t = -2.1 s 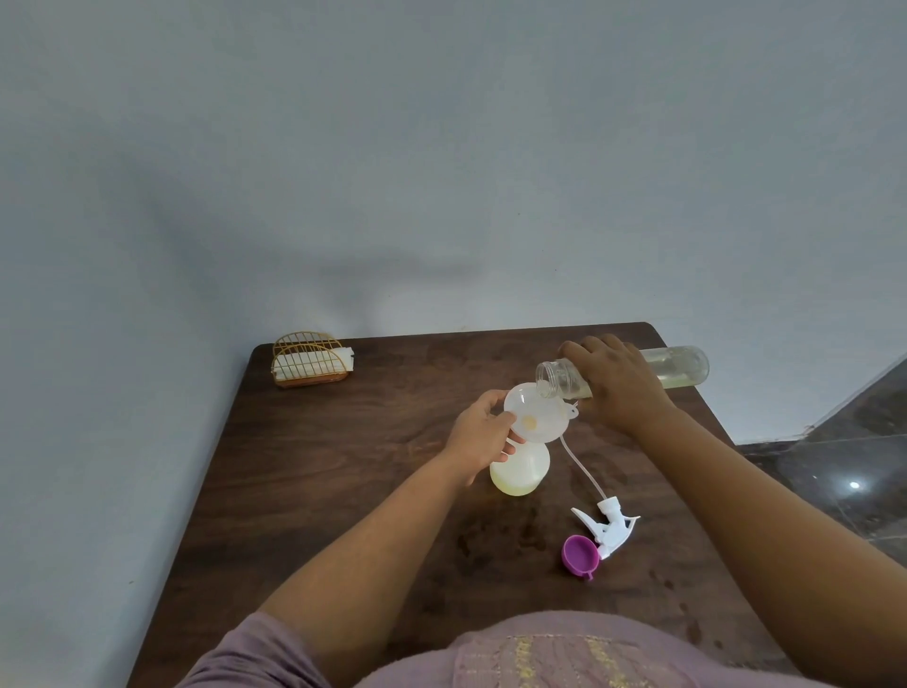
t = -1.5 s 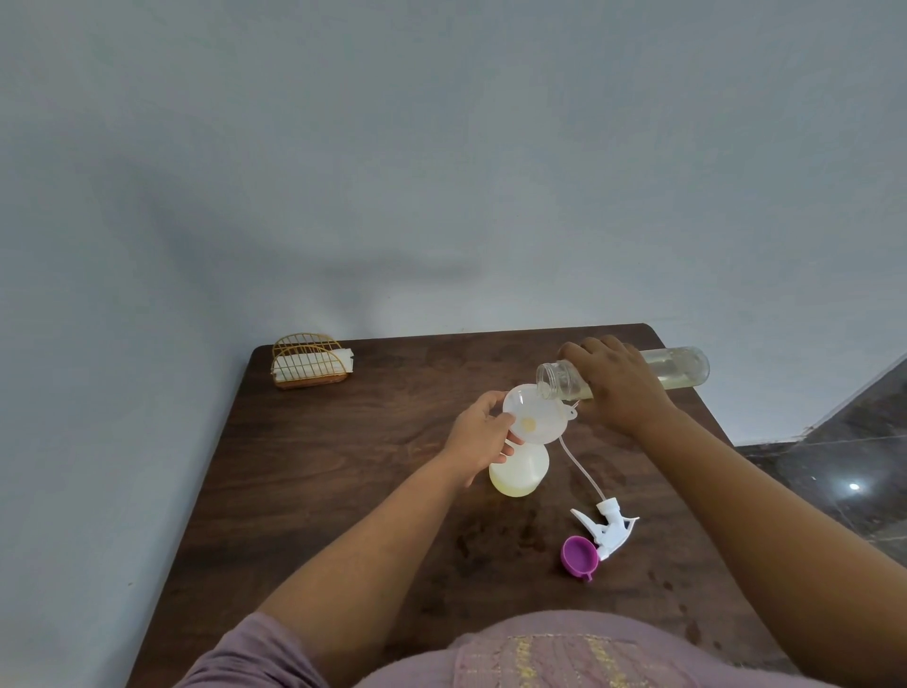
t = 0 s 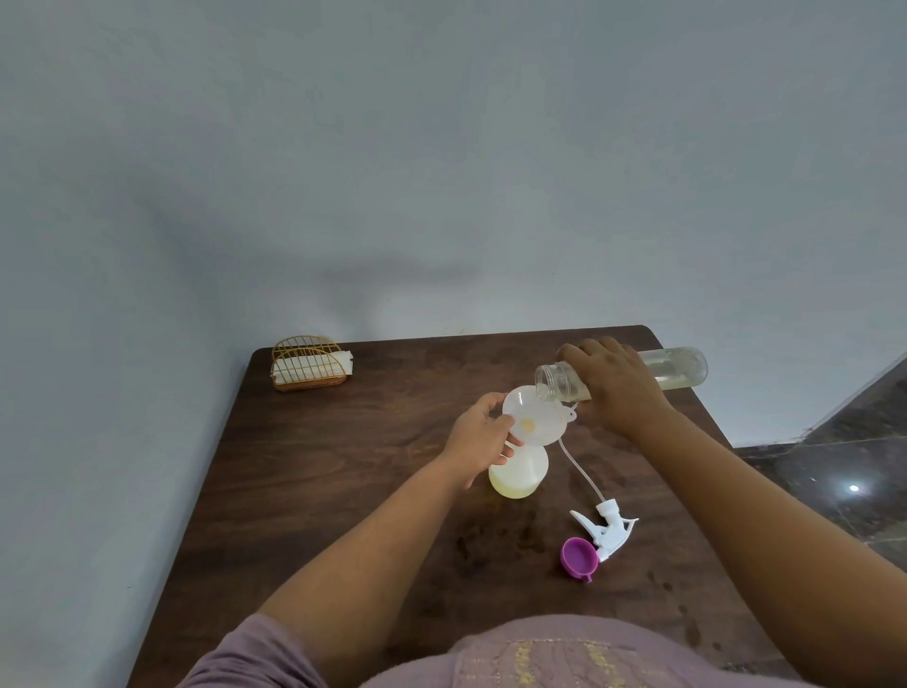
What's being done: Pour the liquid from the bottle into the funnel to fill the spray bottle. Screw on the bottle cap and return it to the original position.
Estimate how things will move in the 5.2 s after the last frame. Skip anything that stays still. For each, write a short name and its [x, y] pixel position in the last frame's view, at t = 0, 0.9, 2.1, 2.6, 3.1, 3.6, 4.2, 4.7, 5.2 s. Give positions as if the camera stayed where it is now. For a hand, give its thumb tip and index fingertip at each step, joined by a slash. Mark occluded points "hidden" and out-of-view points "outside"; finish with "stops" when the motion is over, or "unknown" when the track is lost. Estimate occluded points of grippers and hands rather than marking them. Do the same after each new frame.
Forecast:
clear bottle of yellowish liquid: [622, 374] [620, 377] [587, 382] [614, 425] [574, 487] [449, 506] [426, 483] stops
left hand: [510, 414]/[509, 397] [509, 414]/[509, 397] [511, 416]/[506, 400] [509, 421]/[498, 407] [474, 477]/[452, 460] [462, 534]/[438, 472] [434, 504]/[417, 452] [450, 529]/[382, 493] [463, 546]/[393, 508]
right hand: [582, 408]/[568, 369] [576, 405]/[565, 362] [570, 408]/[577, 371] [584, 411]/[598, 370] [555, 486]/[573, 434] [424, 518]/[442, 466] [406, 500]/[426, 446] [539, 554]/[548, 518] [581, 557]/[567, 545]

